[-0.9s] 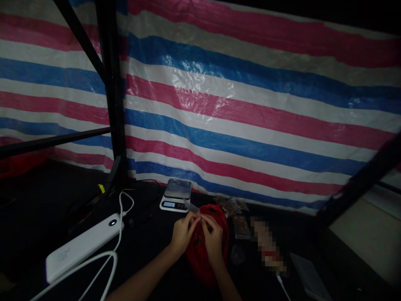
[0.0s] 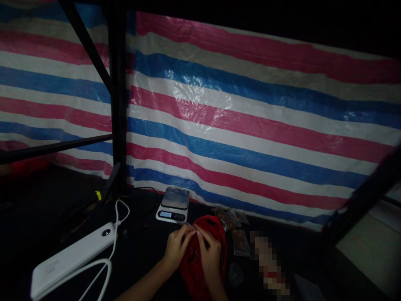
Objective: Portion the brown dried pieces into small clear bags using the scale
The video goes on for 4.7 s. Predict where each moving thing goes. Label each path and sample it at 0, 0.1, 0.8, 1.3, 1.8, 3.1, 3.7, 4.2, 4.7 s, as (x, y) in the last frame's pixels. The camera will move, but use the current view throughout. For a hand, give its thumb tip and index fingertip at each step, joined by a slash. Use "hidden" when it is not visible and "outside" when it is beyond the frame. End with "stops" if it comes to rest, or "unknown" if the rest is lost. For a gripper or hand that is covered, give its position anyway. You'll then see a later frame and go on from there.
small clear zip bag: (187, 225) (187, 224) (190, 228) (191, 219) (193, 223) (194, 230) (193, 234) (193, 232) (183, 197)
left hand: (192, 233)/(195, 234) (193, 233)/(195, 234) (196, 240)/(195, 245) (197, 235)/(195, 233) (193, 234)/(190, 224) (198, 237)/(198, 218) (197, 242)/(199, 224) (196, 239)/(197, 224) (188, 201)/(188, 190)
right hand: (200, 234)/(195, 227) (199, 236)/(195, 228) (202, 231)/(199, 228) (199, 232)/(196, 227) (201, 231)/(200, 227) (207, 228)/(203, 225) (196, 238)/(196, 237) (200, 233)/(203, 235) (210, 229)/(204, 233)

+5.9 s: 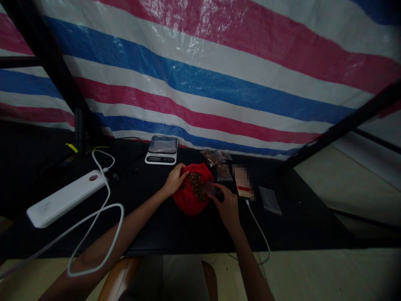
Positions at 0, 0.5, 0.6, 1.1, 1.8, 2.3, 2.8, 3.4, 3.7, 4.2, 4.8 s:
small clear zip bag: (164, 144) (164, 144) (164, 144) (164, 144) (166, 146) (168, 144) (181, 166) (179, 165) (165, 142) stops
red plastic bag of brown dried pieces: (193, 189) (192, 188) (190, 187) (191, 188) (186, 193) stops
small clear plastic cup: (211, 189) (202, 187) (200, 185) (199, 186) (209, 176) (207, 175) (193, 157) (182, 159) (201, 169) (210, 188) (202, 195)
left hand: (189, 171)/(188, 171) (189, 169)/(187, 170) (191, 169)/(189, 170) (191, 170)/(188, 173) (173, 148)/(171, 143) (176, 151)/(175, 138) (187, 172)/(186, 158) (184, 172)/(183, 161) (174, 151)/(173, 139) (191, 156)/(194, 140) (190, 174)/(189, 175)
right hand: (210, 194)/(213, 186) (203, 189)/(203, 184) (201, 189)/(201, 182) (198, 188)/(200, 181) (208, 178)/(209, 170) (206, 179)/(206, 172) (194, 162)/(192, 151) (184, 157)/(179, 156) (203, 173)/(199, 163) (208, 194)/(207, 184) (202, 201)/(202, 192)

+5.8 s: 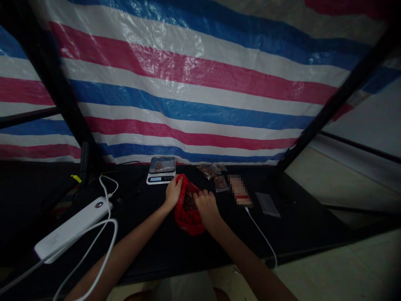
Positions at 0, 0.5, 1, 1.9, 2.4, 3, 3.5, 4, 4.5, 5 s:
small clear zip bag: (164, 165) (164, 165) (164, 165) (169, 162) (182, 174) (164, 161) stops
red plastic bag of brown dried pieces: (190, 206) (192, 212) (185, 212) (180, 214) (180, 214) (180, 214) (179, 217) (184, 205) (179, 204) (179, 204)
small clear plastic cup: (192, 200) (193, 201) (191, 203) (196, 186) (191, 166) (195, 201) (188, 216) (196, 202) stops
left hand: (182, 178)/(184, 179) (175, 190)/(179, 185) (173, 182)/(172, 179) (176, 163)/(177, 156) (188, 174)/(193, 167) (172, 162)/(169, 152) (186, 192)/(184, 194) (186, 181)/(185, 188) (176, 176)/(176, 177) (167, 166)/(165, 151)
right hand: (198, 199)/(196, 199) (196, 203)/(194, 201) (193, 209)/(192, 199) (198, 192)/(195, 182) (195, 166)/(189, 163) (196, 205)/(193, 198) (191, 223)/(191, 215) (199, 208)/(199, 203) (196, 205)/(197, 196) (197, 205)/(195, 195)

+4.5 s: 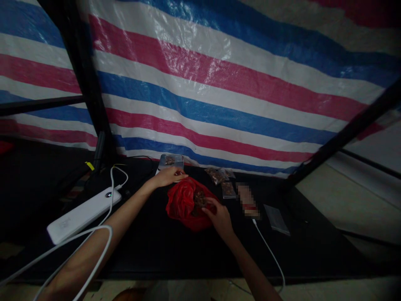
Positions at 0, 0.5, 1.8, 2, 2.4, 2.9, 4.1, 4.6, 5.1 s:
small clear zip bag: (172, 161) (172, 160) (202, 176) (201, 177) (176, 157) (174, 165) (175, 164) (179, 159) (201, 178)
red plastic bag of brown dried pieces: (190, 204) (190, 204) (190, 204) (190, 204) (190, 204) (190, 208) (193, 212) stops
small clear plastic cup: (201, 201) (202, 203) (215, 163) (211, 165) (210, 185) (202, 205) (209, 200) (215, 193) (214, 168)
left hand: (187, 176)/(186, 177) (177, 165)/(176, 150) (209, 171)/(213, 168) (209, 171)/(213, 170) (185, 161)/(183, 153) (202, 191)/(204, 185) (189, 173)/(189, 163) (188, 162)/(187, 157) (207, 175)/(210, 169)
right hand: (204, 208)/(204, 200) (204, 209)/(203, 198) (217, 164)/(212, 159) (216, 163)/(208, 159) (213, 188)/(209, 180) (205, 210)/(203, 200) (210, 204)/(208, 195) (215, 197)/(214, 189) (218, 169)/(214, 161)

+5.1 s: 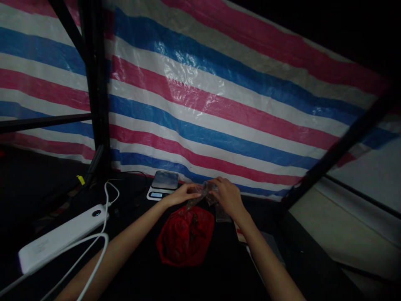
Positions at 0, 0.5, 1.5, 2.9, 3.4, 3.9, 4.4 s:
small clear zip bag: (195, 198) (191, 197) (166, 181) (166, 181) (169, 180) (185, 188) (196, 210)
red plastic bag of brown dried pieces: (185, 237) (185, 237) (184, 238) (196, 249) (202, 262) stops
small clear plastic cup: (209, 188) (205, 187) (193, 226) (212, 203) (204, 208) (201, 207) hidden
left hand: (201, 196)/(205, 190) (196, 196)/(199, 188) (189, 217)/(192, 211) (190, 218)/(191, 222) (175, 182)/(175, 175) (182, 183)/(187, 183) (194, 204)/(194, 207)
right hand: (212, 190)/(209, 181) (208, 190)/(203, 182) (194, 230)/(191, 223) (211, 207)/(214, 196) (202, 212)/(203, 201) (205, 208)/(204, 199) (203, 207)/(201, 209)

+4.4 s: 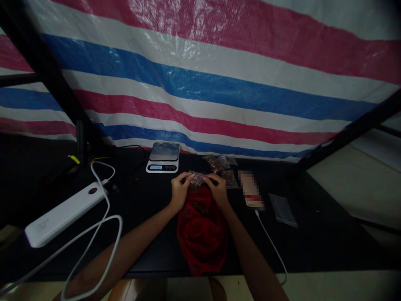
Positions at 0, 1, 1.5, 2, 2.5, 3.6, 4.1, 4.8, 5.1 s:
small clear zip bag: (196, 181) (196, 185) (198, 190) (198, 194) (199, 192) (202, 185) (200, 186) stops
left hand: (193, 175)/(195, 178) (192, 174)/(194, 178) (199, 178)/(199, 179) (200, 181)/(200, 183) (199, 181)/(198, 183) (201, 181)/(199, 177) (199, 178)/(199, 178) (200, 180)/(201, 179) (199, 181)/(201, 179)

